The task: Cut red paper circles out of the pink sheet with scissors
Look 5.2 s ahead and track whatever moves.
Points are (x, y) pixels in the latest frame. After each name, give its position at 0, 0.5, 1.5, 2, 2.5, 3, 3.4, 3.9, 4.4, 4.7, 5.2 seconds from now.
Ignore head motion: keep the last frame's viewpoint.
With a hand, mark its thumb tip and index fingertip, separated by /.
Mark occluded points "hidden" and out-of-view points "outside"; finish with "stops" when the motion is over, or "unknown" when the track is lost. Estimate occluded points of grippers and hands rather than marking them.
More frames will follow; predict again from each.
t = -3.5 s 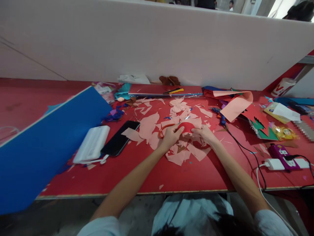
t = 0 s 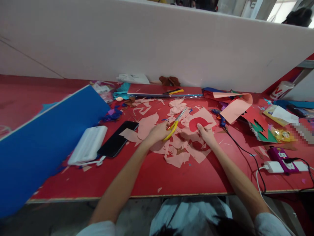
scissors with yellow and red handles: (176, 124) (180, 128) stops
left hand: (174, 130)/(171, 129) (178, 134)/(182, 124) (178, 135)/(185, 125) (176, 137)/(184, 127) (179, 136)/(182, 130) (178, 135)/(180, 131) (179, 134)/(182, 128) (179, 134)/(182, 130) (178, 134)/(180, 129) stops

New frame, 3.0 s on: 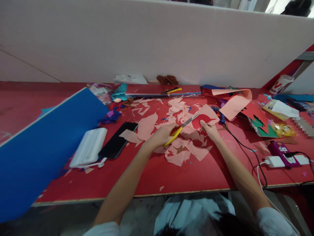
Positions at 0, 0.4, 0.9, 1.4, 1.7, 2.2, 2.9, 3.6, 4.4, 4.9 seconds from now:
red paper circle with pink sheet: (204, 119) (202, 120) (201, 121) (200, 121) (199, 123) (197, 125) (195, 128) (194, 129) (193, 132) (193, 133)
right hand: (201, 120)/(205, 129) (199, 121)/(205, 130) (198, 122)/(205, 131) (198, 123)/(201, 130) (196, 125)/(197, 131) (195, 126)/(196, 132) (193, 128)/(193, 131) (194, 129)/(192, 131) (192, 130)/(191, 133) (191, 131)/(192, 136)

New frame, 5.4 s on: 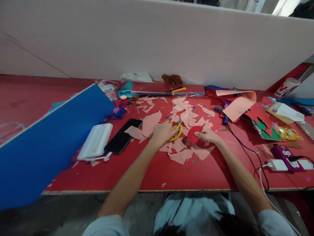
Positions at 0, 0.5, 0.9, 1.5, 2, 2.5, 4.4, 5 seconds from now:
red paper circle with pink sheet: (195, 134) (193, 140) (195, 137) (193, 132) (191, 137) (190, 136) (186, 132) (186, 132)
left hand: (179, 127)/(173, 126) (192, 135)/(189, 140) (193, 134)/(189, 138) (191, 129)/(187, 134) (190, 131)/(183, 135) (188, 128)/(184, 131) (183, 124)/(180, 128) (184, 124)/(180, 128)
right hand: (193, 134)/(195, 138) (192, 140)/(190, 141) (194, 137)/(193, 138) (192, 129)/(199, 134) (188, 138)/(194, 142) (189, 136)/(191, 141) (188, 134)/(187, 133) (189, 134)/(191, 137)

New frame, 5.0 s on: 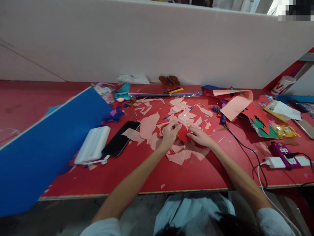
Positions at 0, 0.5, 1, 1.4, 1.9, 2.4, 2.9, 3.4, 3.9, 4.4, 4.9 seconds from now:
scissors with yellow and red handles: (173, 127) (173, 127) (173, 127) (173, 127) (173, 127) (175, 127) (176, 129) (176, 120) (181, 126) stops
red paper circle with pink sheet: (184, 132) (184, 132) (185, 134) (186, 134) (187, 134) (189, 131) (195, 123) stops
left hand: (181, 125)/(178, 129) (181, 125)/(179, 128) (183, 126)/(180, 129) (183, 126)/(181, 129) (180, 125)/(181, 124) (175, 124)/(176, 125) (175, 131)/(170, 130) (173, 126)/(175, 118) (180, 131)/(183, 126) (179, 132)/(182, 127) (178, 131)/(181, 128)
right hand: (187, 134)/(189, 137) (188, 133)/(191, 137) (186, 132)/(191, 135) (187, 133)/(191, 135) (187, 133)/(192, 135) (189, 130)/(194, 133) (197, 122)/(201, 127) (200, 120)/(203, 126) stops

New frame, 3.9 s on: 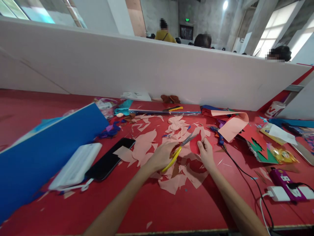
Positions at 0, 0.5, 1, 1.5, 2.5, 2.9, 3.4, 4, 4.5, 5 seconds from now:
scissors with yellow and red handles: (179, 148) (178, 148) (177, 147) (178, 147) (178, 147) (178, 146) (177, 147) (167, 144) (171, 143) (173, 142)
left hand: (177, 152)/(181, 146) (176, 153)/(180, 148) (175, 153)/(179, 148) (177, 150)/(180, 145) (176, 150)/(179, 146) (175, 150)/(178, 148) (177, 150)/(179, 144) (168, 147)/(168, 141) (170, 146)/(170, 141) (172, 146)/(172, 141)

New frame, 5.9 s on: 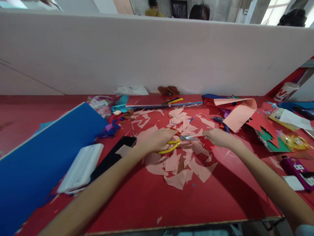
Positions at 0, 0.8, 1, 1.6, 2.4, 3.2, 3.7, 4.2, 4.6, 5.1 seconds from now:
scissors with yellow and red handles: (179, 140) (179, 140) (179, 140) (178, 141) (175, 140) (179, 137) (183, 132) (184, 132) (187, 131) (187, 127)
red paper circle with pink sheet: (206, 142) (206, 141) (206, 142) (205, 142) (208, 139) (208, 136) (208, 132) (209, 132) (210, 131) (209, 127)
left hand: (178, 142)/(177, 139) (176, 142)/(174, 141) (176, 142)/(174, 141) (176, 143)/(174, 141) (171, 142)/(172, 136) (179, 140)/(181, 133) (184, 140)/(186, 130) (184, 138)/(186, 129) (185, 137)/(189, 127) (186, 135)/(191, 125)
right hand: (207, 137)/(205, 140) (208, 138)/(206, 139) (208, 138)/(206, 139) (208, 138)/(205, 140) (211, 136)/(209, 138) (208, 134)/(214, 135) (207, 131)/(214, 132) (208, 130)/(215, 132) (208, 130)/(216, 131) (208, 126)/(215, 128)

